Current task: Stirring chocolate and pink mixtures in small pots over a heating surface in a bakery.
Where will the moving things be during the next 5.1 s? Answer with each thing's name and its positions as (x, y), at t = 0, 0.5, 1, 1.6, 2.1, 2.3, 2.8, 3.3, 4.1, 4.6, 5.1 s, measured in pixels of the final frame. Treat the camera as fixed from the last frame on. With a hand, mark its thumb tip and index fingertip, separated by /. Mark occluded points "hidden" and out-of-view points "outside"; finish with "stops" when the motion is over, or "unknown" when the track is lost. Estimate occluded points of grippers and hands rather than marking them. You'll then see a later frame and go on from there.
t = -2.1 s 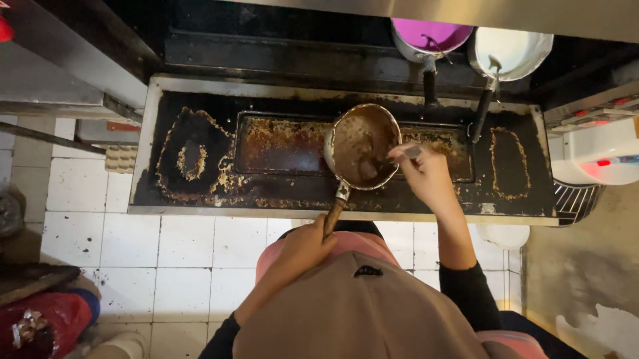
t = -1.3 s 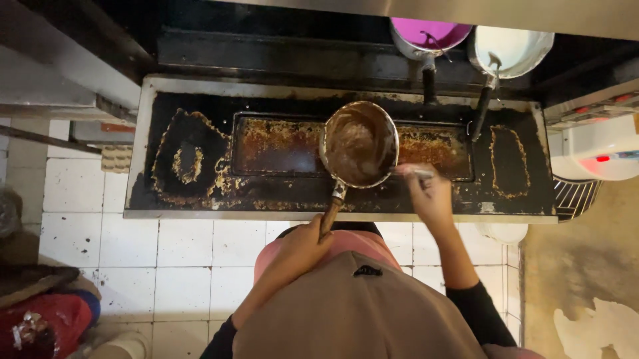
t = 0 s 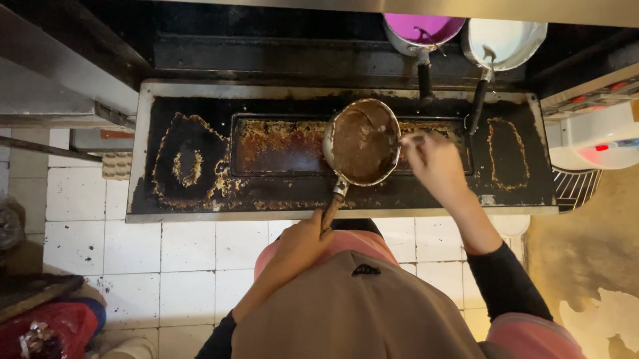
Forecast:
chocolate-coated metal spoon: (391, 136) (382, 116) (358, 124) (385, 141) (367, 162) (372, 151) (387, 146) (380, 161) (381, 148) (384, 159) (389, 158)
right hand: (404, 144)/(402, 144) (392, 102)/(391, 101) (370, 115)/(366, 109) (392, 148)/(381, 139) (383, 157)/(375, 157) (387, 145)/(381, 142) (394, 145)/(386, 143) (392, 161)/(384, 155) (386, 153)/(395, 153) (391, 150)/(399, 153) (394, 151)/(396, 153)

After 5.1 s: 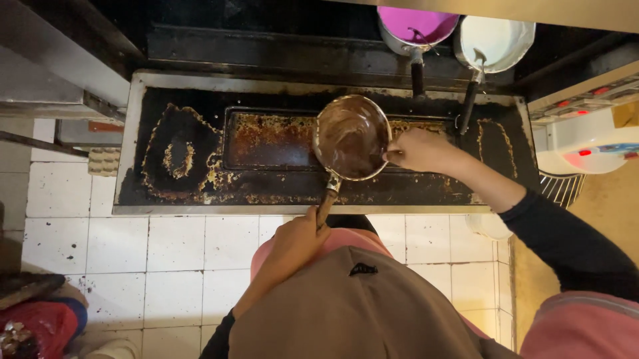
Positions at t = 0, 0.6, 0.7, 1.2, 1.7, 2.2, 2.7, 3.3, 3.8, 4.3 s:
chocolate-coated metal spoon: (383, 155) (389, 142) (389, 148) (384, 129) (382, 151) (372, 152) (373, 128) (367, 128) (357, 146) (357, 140)
right hand: (389, 148)/(391, 149) (394, 152)/(401, 156) (394, 148)/(406, 155) (391, 150)/(398, 151) (393, 145)/(405, 144) (385, 143)/(385, 142) (370, 141)/(386, 139) (365, 143)/(371, 141) (366, 138)/(372, 134) (361, 134)/(372, 131)

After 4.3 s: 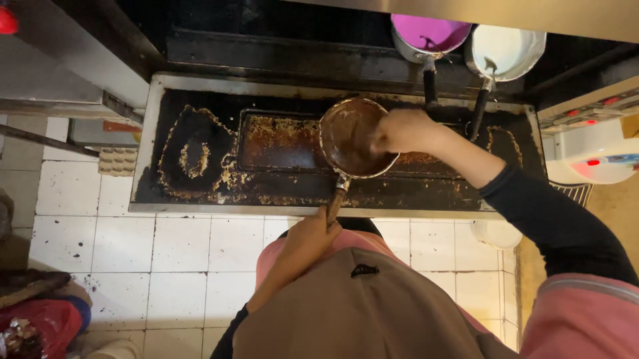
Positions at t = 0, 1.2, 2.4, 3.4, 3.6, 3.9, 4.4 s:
chocolate-coated metal spoon: (369, 144) (366, 122) (364, 129) (361, 130) (353, 137) (358, 140) (360, 145)

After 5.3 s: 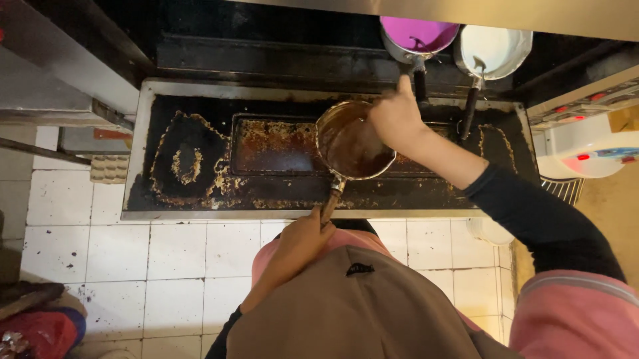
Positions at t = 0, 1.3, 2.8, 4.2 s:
chocolate-coated metal spoon: (365, 125) (361, 123) (360, 136) (364, 146)
right hand: (379, 139)/(389, 140) (381, 143)/(379, 137) (377, 142)/(369, 135) (376, 153)/(376, 151)

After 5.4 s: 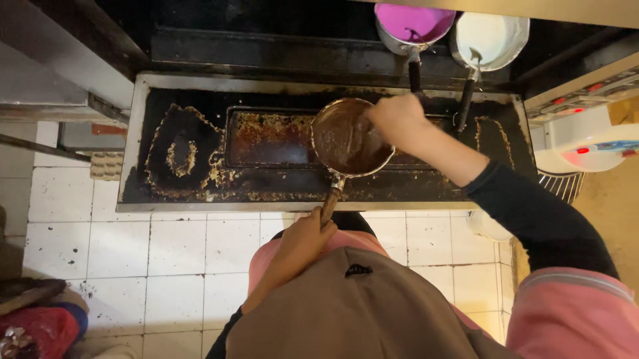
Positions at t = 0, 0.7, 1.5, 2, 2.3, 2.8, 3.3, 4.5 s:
chocolate-coated metal spoon: (361, 128) (363, 129) (369, 136) (366, 125) (369, 126) (362, 145) (361, 116) (389, 127)
right hand: (379, 138)/(377, 134) (377, 145)/(375, 143) (374, 147)/(375, 143) (372, 144)/(376, 139) (372, 141)/(373, 137) (364, 142)/(369, 138) (376, 129)/(378, 125) (406, 137)/(401, 137)

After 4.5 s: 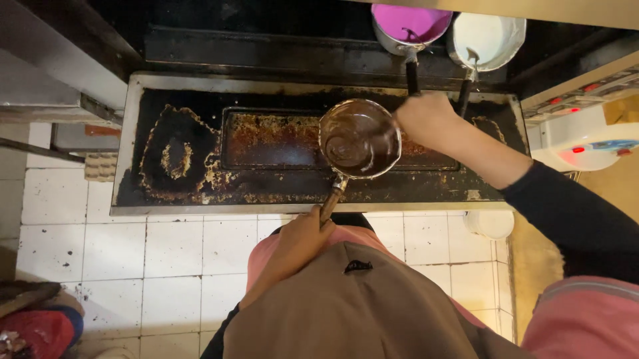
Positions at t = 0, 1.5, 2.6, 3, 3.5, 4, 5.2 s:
chocolate saucepan with wooden handle: (359, 140) (320, 57) stops
chocolate-coated metal spoon: (387, 128) (346, 84) stops
pink-mixture saucepan with black handle: (410, 26) (415, 28) (399, 124) (397, 132) (394, 141) (399, 146) (407, 155)
pink-coated metal spoon: (413, 37) (413, 37) (413, 37) (388, 161) (392, 152) (372, 123) (382, 144)
left hand: (330, 223)/(318, 220) (317, 136)/(296, 123) (368, 183)/(379, 189) (378, 195)/(380, 198) (380, 203)/(378, 203) (389, 208)/(387, 217) (402, 214)/(396, 209)
right hand: (404, 137)/(399, 138) (396, 70)/(421, 69) (374, 195)/(392, 199) (396, 179)/(403, 168) (425, 149)/(422, 144) (407, 126)/(404, 122) (420, 153)/(418, 154)

